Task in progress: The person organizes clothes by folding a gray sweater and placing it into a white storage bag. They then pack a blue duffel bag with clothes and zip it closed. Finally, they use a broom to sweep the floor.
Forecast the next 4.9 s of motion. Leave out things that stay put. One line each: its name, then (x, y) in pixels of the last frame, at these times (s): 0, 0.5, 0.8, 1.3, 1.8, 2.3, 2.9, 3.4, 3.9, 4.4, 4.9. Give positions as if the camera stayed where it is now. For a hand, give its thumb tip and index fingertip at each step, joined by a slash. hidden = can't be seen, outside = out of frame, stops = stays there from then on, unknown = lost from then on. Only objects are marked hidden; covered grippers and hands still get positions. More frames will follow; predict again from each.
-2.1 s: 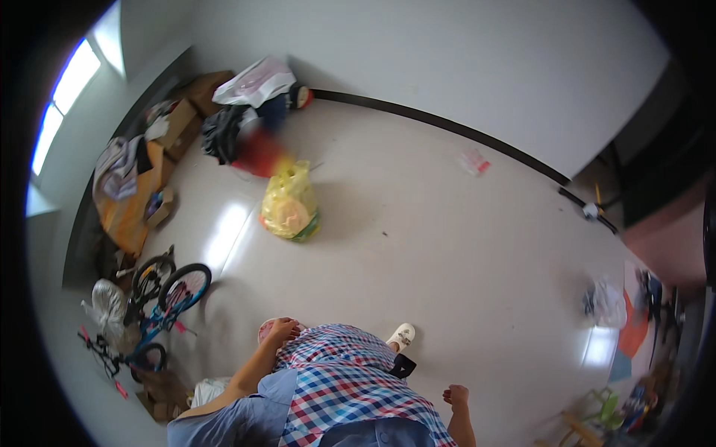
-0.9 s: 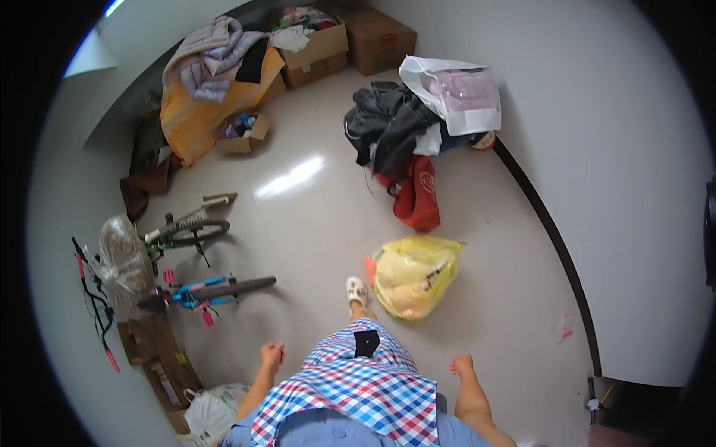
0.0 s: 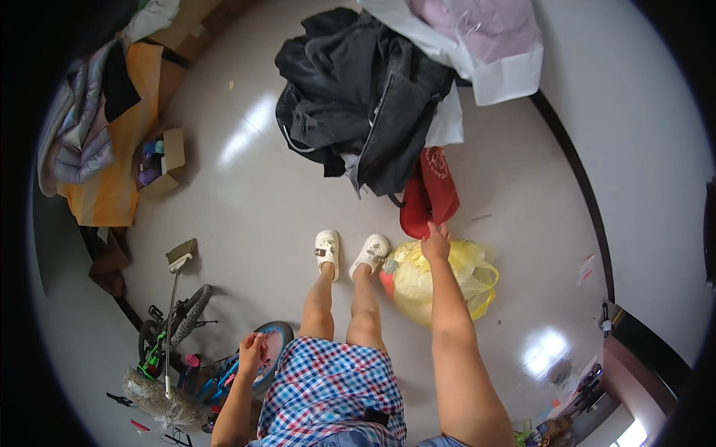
red tote bag: (430, 196) (434, 196) (441, 195) (442, 185) (441, 183) (451, 238) stops
dark gray denim jacket with white lettering: (375, 106) (375, 106) (375, 106) (375, 106) (375, 106) (375, 106) (375, 107) (394, 81) (463, 176) (627, 363) (468, 432)
left hand: (261, 334)/(267, 339) (293, 326)/(297, 330) (289, 314)/(293, 320) (297, 308)/(300, 315) (300, 309)/(303, 315) (293, 292)/(298, 310) (313, 220)/(315, 225) (333, 145)/(329, 132) (342, 121)/(331, 117) (269, 210)/(277, 215) (236, 237)/(245, 239)
right hand: (425, 238)/(430, 223) (466, 218)/(468, 206) (472, 230)/(478, 218) (454, 241)/(465, 232) (439, 240)/(449, 226) (432, 219)/(436, 214) (393, 138)/(412, 149) (470, 124)/(466, 114) (613, 333)/(638, 235) unknown

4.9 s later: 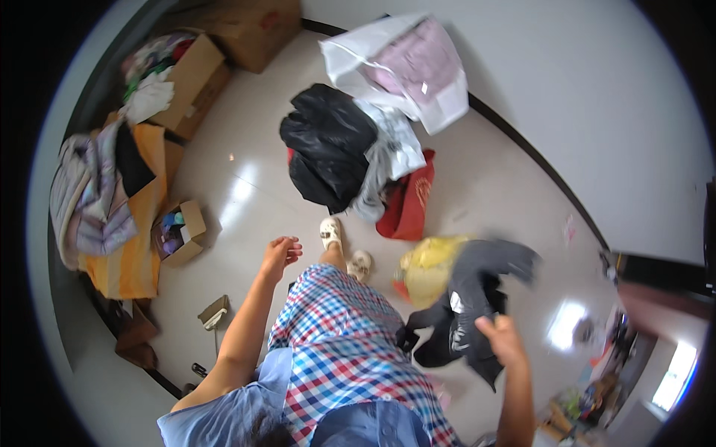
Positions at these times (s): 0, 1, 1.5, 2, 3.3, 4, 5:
dark gray denim jacket with white lettering: (470, 307) (484, 344) (410, 310) (426, 201) (229, 161) (254, 282) (190, 98)
left hand: (292, 242)/(297, 244) (530, 361)/(504, 348) (362, 275)/(346, 251) (360, 116)/(369, 94) (212, 217)/(221, 204) (228, 298)/(230, 294) (169, 138)/(179, 139)
right hand: (502, 316)/(502, 314) (493, 348)/(503, 311) (485, 311)/(495, 300) (539, 209)/(553, 196) outside (298, 243)/(286, 237) (210, 112)/(222, 102)

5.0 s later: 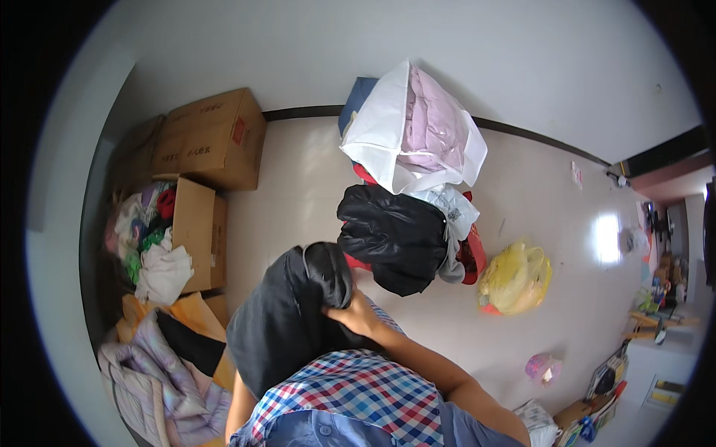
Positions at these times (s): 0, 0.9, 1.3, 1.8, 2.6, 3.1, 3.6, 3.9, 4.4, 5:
dark gray denim jacket with white lettering: (293, 313) (396, 235) (382, 214) (400, 184) (407, 195) (392, 147) (359, 118) (398, 80) stops
white storage bag with clear window: (414, 132) (413, 131) (408, 131) (391, 116) (399, 110) (414, 92) (413, 98) (414, 109) (396, 127) (428, 69)
left hand: (288, 355)/(293, 345) (395, 166)/(407, 162) (392, 153)/(392, 153) (310, 96)/(326, 99) (378, 89)/(405, 78) (375, 70)/(403, 57) (367, 72)/(396, 59) (366, 82)/(393, 74) (403, 62)/(396, 50) outside
right hand: (327, 311)/(326, 292) (410, 285)/(417, 289) (378, 278)/(384, 297) (395, 241)/(401, 259) (403, 249)/(404, 262) (414, 154)/(414, 165) (376, 95)/(379, 106) (383, 133)/(393, 135) (396, 208)/(393, 217) (398, 70)/(406, 77)

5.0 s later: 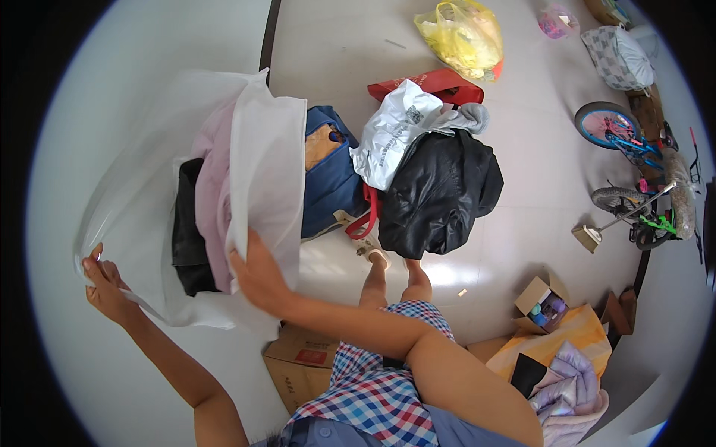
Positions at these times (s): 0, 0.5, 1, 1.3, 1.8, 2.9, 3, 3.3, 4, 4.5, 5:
white storage bag with clear window: (218, 201) (281, 198) stops
black jacket with gray knit hood: (439, 190) (439, 190) (439, 190) (439, 190) (483, 204) hidden hidden hidden hidden hidden hidden
left hand: (86, 257)/(100, 243) (223, 267)/(223, 268) (223, 273)/(220, 257) (228, 291)/(220, 270) (255, 304)/(257, 293) (618, 313)/(611, 318) (622, 312)/(615, 318) (635, 308)/(626, 311) (596, 378)/(603, 347) (615, 169)/(611, 158) (668, 268)/(677, 247)
right hand: (234, 251)/(238, 227) (290, 263)/(292, 256) (426, 175)/(437, 162) (417, 133)/(428, 126) (514, 226)/(515, 231) unknown

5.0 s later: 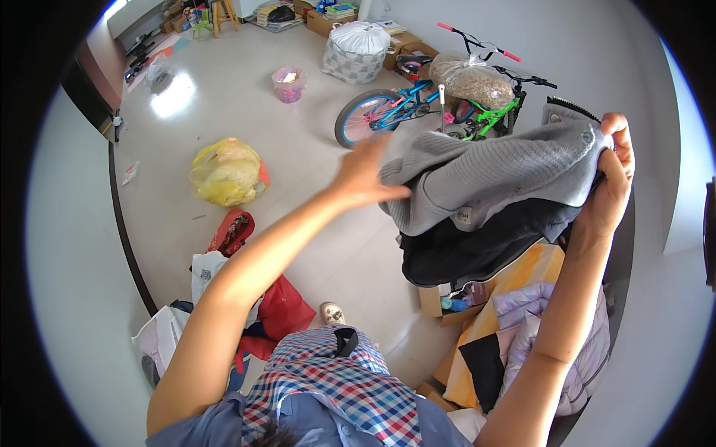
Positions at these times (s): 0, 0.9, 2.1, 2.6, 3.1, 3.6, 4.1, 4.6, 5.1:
black jacket with gray knit hood: (492, 201) (389, 189) (249, 168) (142, 408) (241, 245) (342, 250) (364, 237) (404, 236) (423, 213)
left hand: (386, 176)/(378, 149) (268, 29)/(286, 8) unknown
right hand: (598, 151)/(602, 123) (508, 190)/(504, 176) (350, 162)/(394, 129) (457, 3)/(452, 41) unknown

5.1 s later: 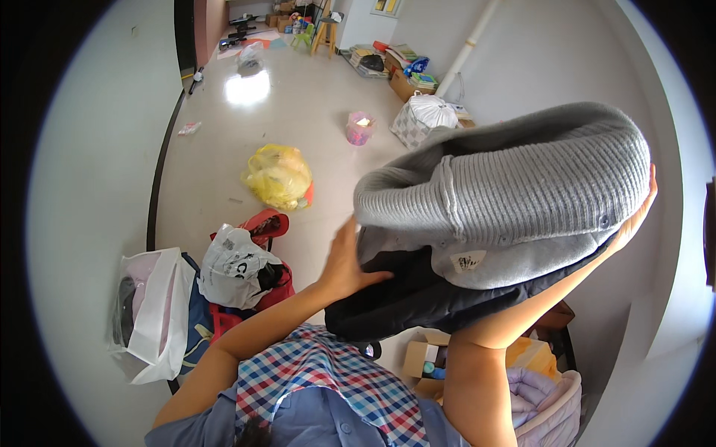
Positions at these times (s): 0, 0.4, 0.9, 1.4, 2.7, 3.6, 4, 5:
black jacket with gray knit hood: (487, 223) (465, 244) (418, 211) (355, 187) (293, 188) (313, 154) (297, 184) (418, 243)
left hand: (389, 270)/(365, 215) (373, 220)/(377, 181) (337, 128)/(338, 107) (312, 47)/(325, 24) (256, 5)/outside outside (258, 14)/(265, 19) (347, 204)/(350, 168)
right hand: (650, 169)/(640, 151) (643, 171)/(632, 161) (565, 202)/(563, 202) (428, 319)/(407, 314) (219, 331)/(191, 324) (372, 231)/(383, 220) (373, 206)/(382, 196) (537, 188)/(533, 174)

